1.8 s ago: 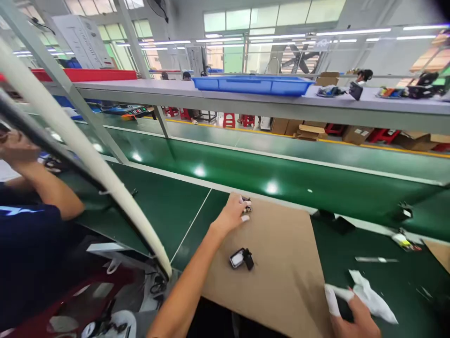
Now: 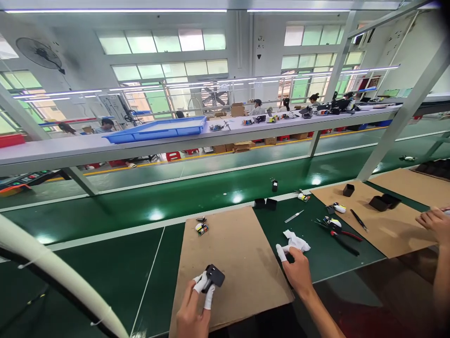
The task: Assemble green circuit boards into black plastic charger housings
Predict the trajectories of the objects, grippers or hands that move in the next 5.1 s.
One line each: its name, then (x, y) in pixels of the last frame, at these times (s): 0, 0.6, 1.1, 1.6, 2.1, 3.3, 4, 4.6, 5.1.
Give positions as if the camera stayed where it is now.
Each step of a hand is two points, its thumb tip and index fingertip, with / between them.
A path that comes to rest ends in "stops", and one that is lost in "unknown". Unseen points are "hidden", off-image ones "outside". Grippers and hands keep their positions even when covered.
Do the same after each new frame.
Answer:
green circuit board with plug cap: (202, 226) (202, 226) (202, 226) (202, 226) (202, 226) (202, 226) (202, 226) (208, 225) (285, 247)
assembled black charger: (214, 277) (184, 296) (189, 304) (201, 285) (204, 279) (181, 208) (173, 210) (161, 212) (161, 212)
left hand: (204, 294)/(203, 283) (182, 311)/(184, 290) (184, 317)/(187, 294) (199, 295)/(201, 284) (202, 288)/(204, 284) (185, 205)/(180, 203) (173, 211)/(168, 211) (214, 226)/(209, 223) (276, 258)/(286, 249)
right hand: (278, 247)/(280, 256) (278, 251)/(281, 257) (279, 253)/(282, 257) (279, 252)/(282, 258) (279, 251)/(282, 257) (275, 248)/(279, 258) (274, 248)/(278, 259) (275, 251)/(279, 260) (277, 248)/(278, 246)

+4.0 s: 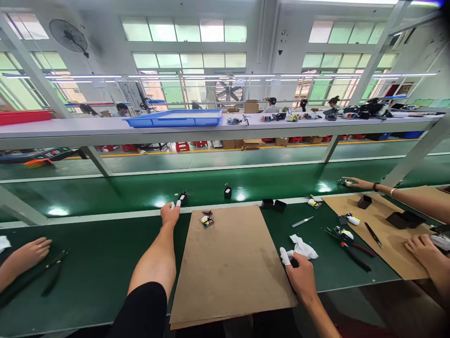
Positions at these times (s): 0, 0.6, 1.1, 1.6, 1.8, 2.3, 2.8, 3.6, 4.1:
green circuit board with plug cap: (207, 220) (214, 218) (293, 251) (297, 247) (297, 245) (300, 244) (295, 254) (301, 269) outside
assembled black charger: (183, 199) (172, 200) (172, 200) (172, 200) (172, 200) (172, 200) (172, 200) hidden hidden
black plastic charger housing: (267, 204) (267, 204) (267, 204) (267, 204) (268, 199) (256, 228) (243, 269) outside outside
left hand: (181, 200)/(176, 200) (220, 220)/(215, 216) (282, 261)/(293, 253) (273, 210)/(270, 203) (272, 196)/(267, 190) (273, 212)/(263, 211) unknown
right hand: (281, 251)/(283, 262) (281, 254)/(284, 264) (284, 252)/(285, 250) (290, 247)/(290, 239) (289, 248)/(289, 239) (290, 248)/(297, 236) (282, 255)/(286, 246) (303, 276)/(297, 272) outside/(259, 319)

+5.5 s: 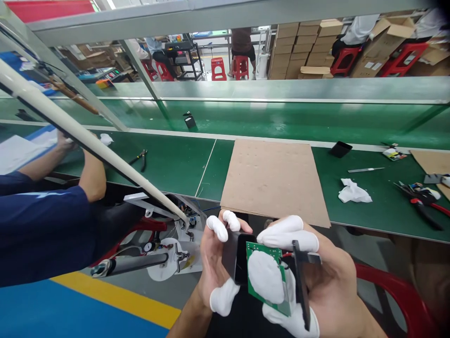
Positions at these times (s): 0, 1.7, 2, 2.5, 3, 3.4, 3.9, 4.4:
green circuit board with plug cap: (269, 275) (253, 238) (244, 230) (227, 210) (222, 196) (221, 202) (224, 200) (229, 164)
black plastic charger housing: (239, 257) hidden (243, 235) (222, 227) (217, 209) (217, 211) (220, 208) (237, 173)
right hand: (263, 301)/(267, 250) (248, 264)/(253, 238) (240, 263)/(248, 220) (227, 251)/(238, 209) (223, 208)/(228, 198) (219, 200)/(223, 198) (224, 196)/(226, 197) (297, 166)/(297, 168)

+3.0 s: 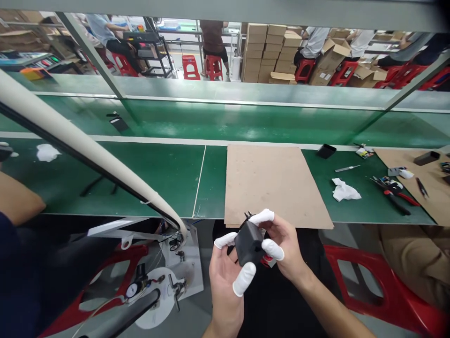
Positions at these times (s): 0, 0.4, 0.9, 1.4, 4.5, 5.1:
green circuit board with plug cap: (247, 223) (243, 228) (244, 224) (238, 177) hidden (250, 191)
black plastic charger housing: (248, 244) (243, 244) (244, 238) (248, 188) hidden (251, 197)
left hand: (252, 263)/(234, 236) (243, 253)/(230, 241) (243, 246)/(229, 235) (250, 197)/(242, 183) unknown
right hand: (261, 243)/(253, 224) (244, 229)/(244, 222) (245, 220)/(245, 219) (306, 173)/(303, 174) (324, 177)/(320, 180) (321, 172)/(318, 178)

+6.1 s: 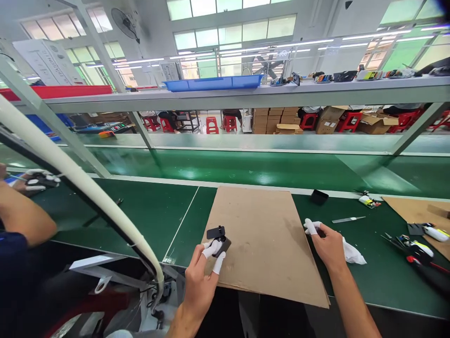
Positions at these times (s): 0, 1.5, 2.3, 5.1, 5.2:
green circuit board with plug cap: (217, 237) (220, 234) (235, 180) (204, 161) (204, 161)
black plastic charger housing: (221, 246) (214, 240) (229, 187) (192, 171) (192, 171)
green circuit board with plug cap: (369, 200) (369, 200) (369, 200) (369, 189) (367, 189)
left hand: (218, 254)/(220, 246) (217, 248)/(218, 243) (237, 187)/(232, 183) unknown
right hand: (306, 221)/(306, 230) (308, 222)/(308, 231) (311, 219)/(310, 231) (368, 186)/(376, 184) (367, 186)/(375, 184)

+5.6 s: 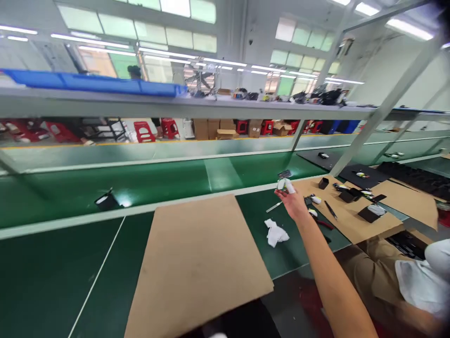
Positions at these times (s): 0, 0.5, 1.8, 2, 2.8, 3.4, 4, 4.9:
green circuit board with plug cap: (283, 181) outside outside outside outside outside outside outside
right hand: (286, 178)/(280, 181) outside outside outside outside outside outside outside

